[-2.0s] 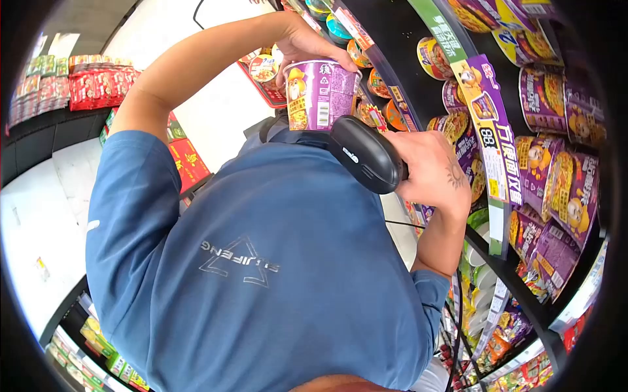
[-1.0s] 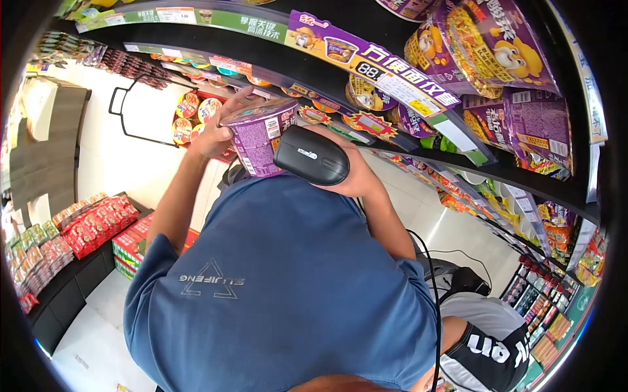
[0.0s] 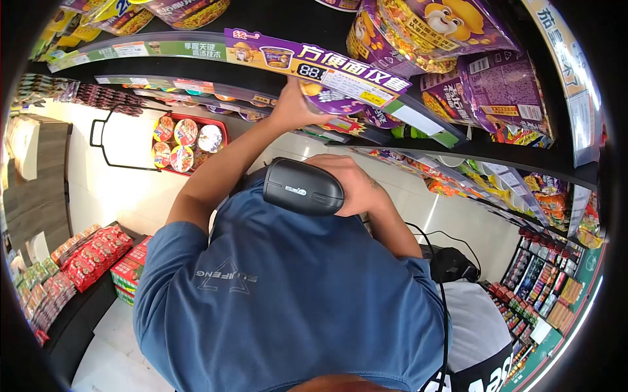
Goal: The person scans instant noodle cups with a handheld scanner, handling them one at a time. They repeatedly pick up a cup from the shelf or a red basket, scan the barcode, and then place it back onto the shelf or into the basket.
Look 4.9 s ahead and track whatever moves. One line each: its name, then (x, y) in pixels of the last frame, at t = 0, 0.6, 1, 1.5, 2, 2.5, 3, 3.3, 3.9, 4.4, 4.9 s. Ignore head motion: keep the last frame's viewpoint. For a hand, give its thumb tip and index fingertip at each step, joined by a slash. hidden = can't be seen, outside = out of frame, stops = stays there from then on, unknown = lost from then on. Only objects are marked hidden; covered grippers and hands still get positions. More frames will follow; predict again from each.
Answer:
black handheld barcode scanner: (303, 187) (304, 194) (294, 198) (256, 172) (209, 173) (212, 164) (213, 164) (205, 164) (181, 167) (203, 178) (210, 184)
purple instant noodle cup: (331, 99) (380, 114) hidden hidden hidden hidden hidden hidden hidden hidden hidden
purple instant noodle cup: hidden hidden hidden (209, 139) (209, 139) (206, 138) (205, 138) (197, 157) (135, 165) (105, 202) (94, 186)
left hand: (332, 117)/(314, 71) (390, 128)/(388, 98) (393, 128)/(393, 106) (249, 149)/(237, 129) (212, 167)/(201, 165) (210, 126)/(197, 150) (211, 130)/(196, 150) (201, 146)/(183, 157) (114, 172)/(129, 137) (74, 206)/(104, 148) (55, 197)/(83, 124)
right hand: (319, 206)/(302, 170) (317, 209)/(303, 177) (307, 212)/(292, 181) (263, 191)/(255, 171) (213, 186)/(211, 170) (210, 176)/(212, 164) (213, 172)/(212, 161) (207, 170)/(206, 158) (188, 180)/(182, 161) (212, 199)/(199, 173) (224, 212)/(211, 185)

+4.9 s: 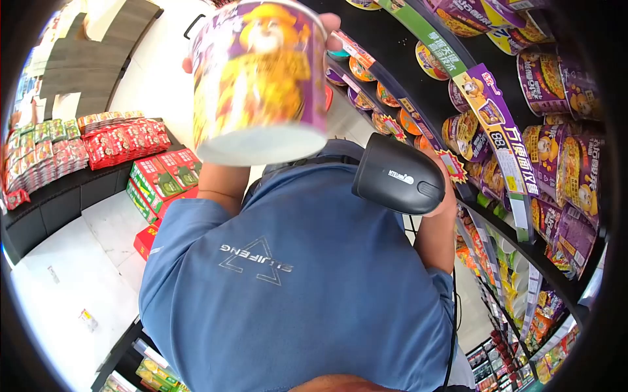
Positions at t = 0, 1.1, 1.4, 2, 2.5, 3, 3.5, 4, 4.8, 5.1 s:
black handheld barcode scanner: (398, 175) (391, 131) (389, 129) (421, 115) (446, 130) (391, 141) (381, 143) (379, 149) (362, 148) (343, 144)
purple instant noodle cup: (260, 83) (319, 23) (323, 30) (373, 87) (393, 128) (445, 123) (464, 144) (468, 150) hidden hidden
left hand: (173, 56)/(300, 2) (268, 13)/outside (274, 18)/(287, 2) (370, 123)/(358, 47) (389, 102)/(393, 105) (449, 92)/(449, 93) (479, 123)/(477, 124) (488, 130)/(482, 131) (373, 94)/(374, 94) (286, 112)/(273, 107)
right hand: (401, 211)/(395, 176) (380, 158)/(391, 125) (379, 156)/(393, 119) (402, 131)/(415, 107) (432, 138)/(432, 131) (385, 153)/(384, 153) (378, 157)/(381, 153) (371, 156)/(375, 148) (365, 161)/(366, 157) (343, 154)/(350, 153)

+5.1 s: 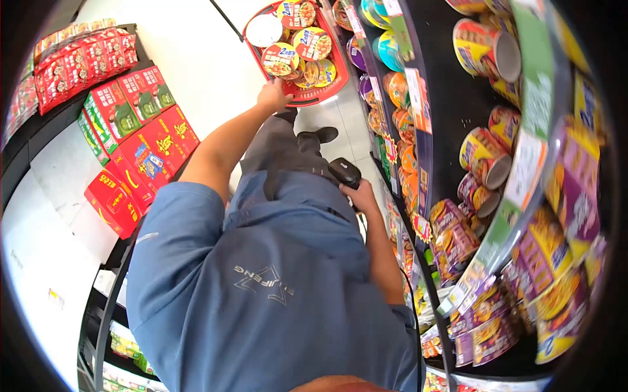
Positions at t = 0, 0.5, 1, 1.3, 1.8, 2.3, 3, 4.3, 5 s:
black handheld barcode scanner: (344, 172) (329, 167) (329, 161) (328, 156) (371, 177) (416, 246) (406, 277) (370, 288) (368, 281)
red and yellow instant noodle cup: (280, 60) (280, 56) (281, 56) (275, 60) (300, 80) (405, 163) (430, 181) (465, 201) (464, 194)
left hand: (294, 98)/(281, 82) (293, 61)/(262, 50) (297, 65)/(263, 48) (279, 72)/(253, 49) (255, 90)/(286, 19) (348, 224)/(364, 85) (408, 211)/(433, 135) (447, 221)/(481, 201) (441, 212)/(476, 192)
right hand: (341, 188)/(346, 183) (325, 178)/(329, 176) (322, 172)/(327, 171) (323, 170)/(331, 162) (360, 200)/(374, 175) (383, 261)/(402, 249) (383, 287)/(412, 275) (366, 295)/(383, 284) (366, 288)/(380, 276)

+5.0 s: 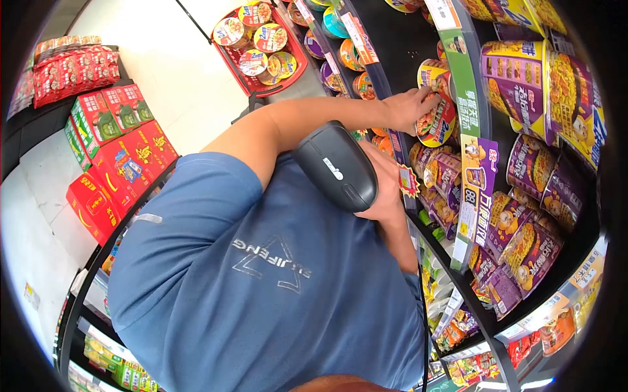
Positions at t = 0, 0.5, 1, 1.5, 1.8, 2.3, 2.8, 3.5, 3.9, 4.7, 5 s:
black handheld barcode scanner: (336, 166) (327, 158) (310, 140) (293, 112) (262, 92) (262, 76) (269, 81) (273, 78) (281, 93) (339, 129) (344, 137)
red and yellow instant noodle cup: (270, 38) (270, 38) (270, 38) (270, 38) (270, 38) (270, 38) (271, 37) (250, 57) (254, 49) (288, 43) (300, 36)
left hand: (415, 134)/(440, 98) (398, 128)/(425, 96) (389, 106)/(416, 97) (262, 57)/(259, 55) (239, 83)/(234, 80) (274, 51)/(269, 32) (271, 51)/(285, 26) (248, 70)/(246, 38) (237, 51)/(237, 23) (261, 37)/outside (263, 50)/outside
right hand: (338, 183)/(346, 149) (334, 176)/(339, 143) (315, 161)/(322, 121) (302, 131)/(304, 97) (275, 103)/(276, 77) (265, 86)/(271, 66) (271, 91)/(279, 74) (277, 96)/(286, 69) (291, 118)/(297, 87) (328, 153)/(344, 130) (334, 166)/(348, 137)

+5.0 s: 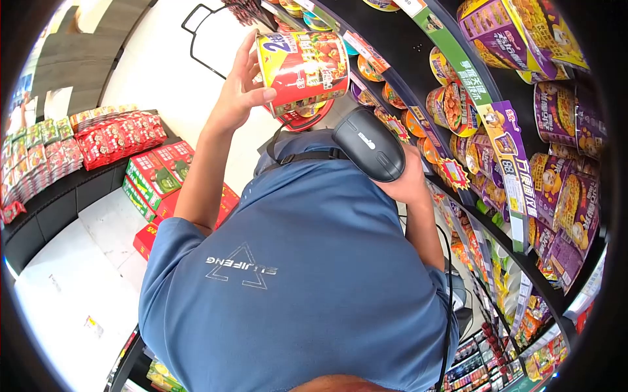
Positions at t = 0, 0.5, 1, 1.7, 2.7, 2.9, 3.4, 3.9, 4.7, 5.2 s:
black handheld barcode scanner: (369, 144) (425, 153) (438, 160) (468, 150) (446, 182) (422, 166) (427, 159) (407, 176) (411, 175) (361, 129)
red and yellow instant noodle cup: (303, 70) (295, 119) (348, 147) (381, 142) (292, 93) (288, 92) (311, 83) (440, 102) (471, 118) (466, 107)
left hand: (275, 92)/(256, 34) (212, 127)/(292, 36) (348, 118)/(377, 82) (354, 130)/(411, 82) (213, 65)/(285, 15) (191, 78)/outside (254, 55)/(301, 17) (426, 77)/(428, 69) (471, 94)/(464, 88) (311, 91)/(308, 97)
right hand: (367, 172)/(372, 143) (406, 182)/(421, 138) (425, 188)/(437, 144) (450, 173)/(440, 119) (426, 177)/(422, 162) (403, 190)/(415, 162) (403, 195)/(419, 159) (405, 216)/(408, 172) (405, 208)/(414, 180) (368, 150)/(371, 131)

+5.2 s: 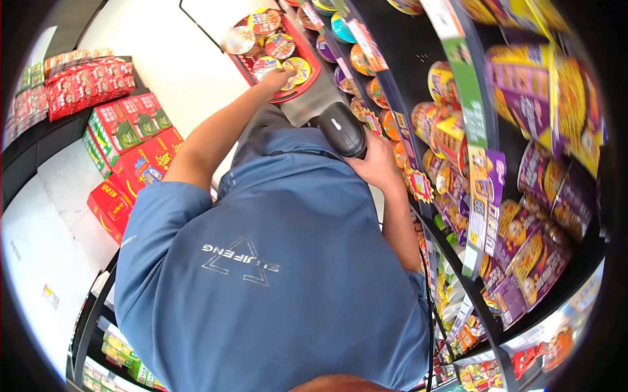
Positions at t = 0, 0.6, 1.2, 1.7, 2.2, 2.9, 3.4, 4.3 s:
black handheld barcode scanner: (342, 129) (307, 104) (295, 120) (296, 125) (299, 81) (361, 149) (381, 215) (369, 198)
red and yellow instant noodle cup: (264, 23) (264, 23) (265, 19) (267, 21) (256, 22) (191, 24) (274, 90) (438, 84)
left hand: (296, 70)/(291, 75) (247, 61)/(236, 59) (268, 31)/(265, 9) (273, 30)/(270, 7) (241, 15)/(241, 4) outside (184, 4)/(374, 25) (437, 98)/(452, 72)
right hand: (345, 153)/(352, 133) (312, 121)/(320, 108) (293, 134)/(305, 122) (293, 138)/(306, 129) (291, 99)/(305, 85) (352, 183)/(356, 138) (383, 231)/(396, 199) (357, 222)/(373, 201)

